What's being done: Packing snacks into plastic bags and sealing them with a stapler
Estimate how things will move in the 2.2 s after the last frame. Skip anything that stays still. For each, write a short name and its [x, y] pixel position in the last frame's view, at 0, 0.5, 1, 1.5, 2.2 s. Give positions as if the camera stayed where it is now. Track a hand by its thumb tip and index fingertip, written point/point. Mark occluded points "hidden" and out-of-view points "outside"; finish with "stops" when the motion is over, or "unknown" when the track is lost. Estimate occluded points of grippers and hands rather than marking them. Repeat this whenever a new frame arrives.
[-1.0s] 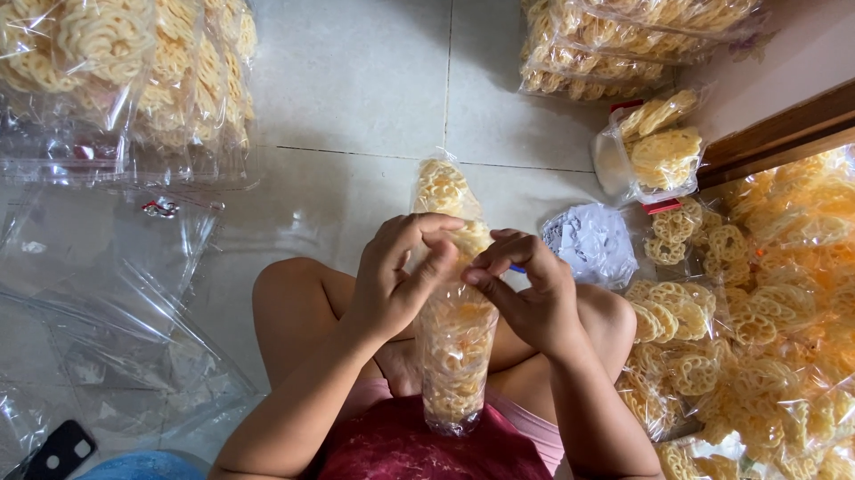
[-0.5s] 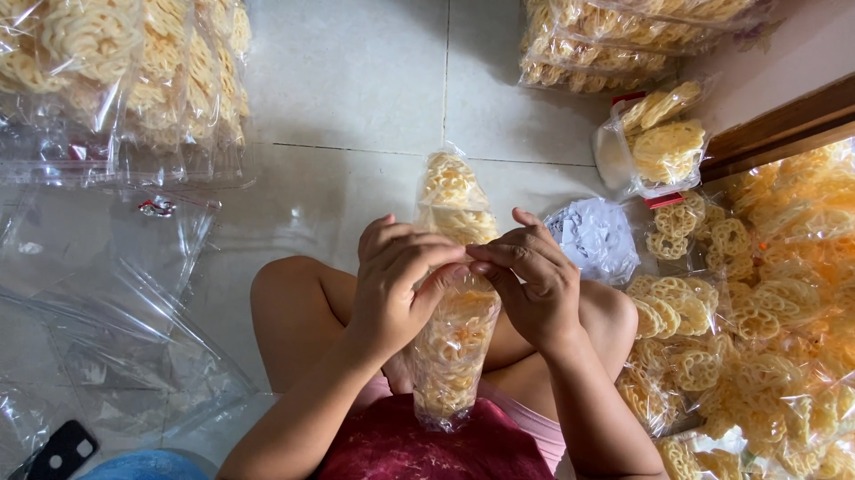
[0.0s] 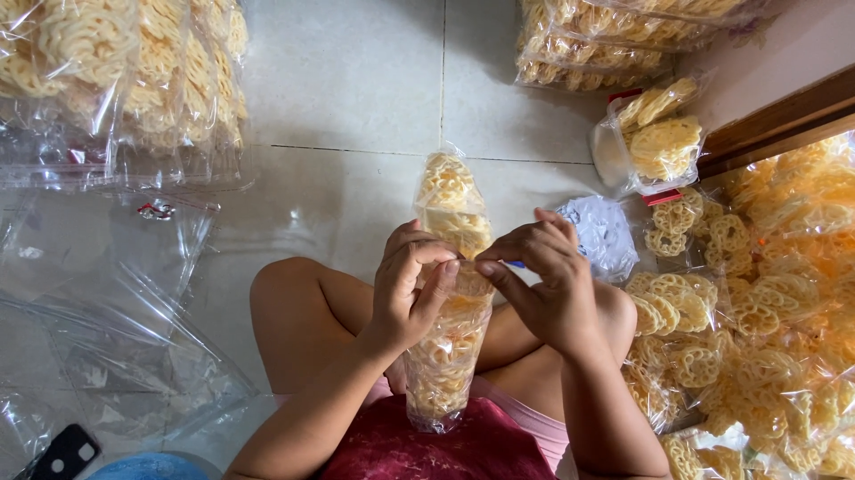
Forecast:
blue stapler: [517, 264] [517, 264] [492, 247] [486, 201] [480, 209]
left hand: [454, 261]/[453, 259] [432, 238]/[433, 238] [432, 239]/[429, 240] [441, 246]/[443, 247] [482, 272]/[459, 246]
right hand: [477, 265]/[483, 261] [517, 217]/[519, 210] [502, 254]/[500, 242] [511, 253]/[503, 193] [486, 258]/[490, 212]

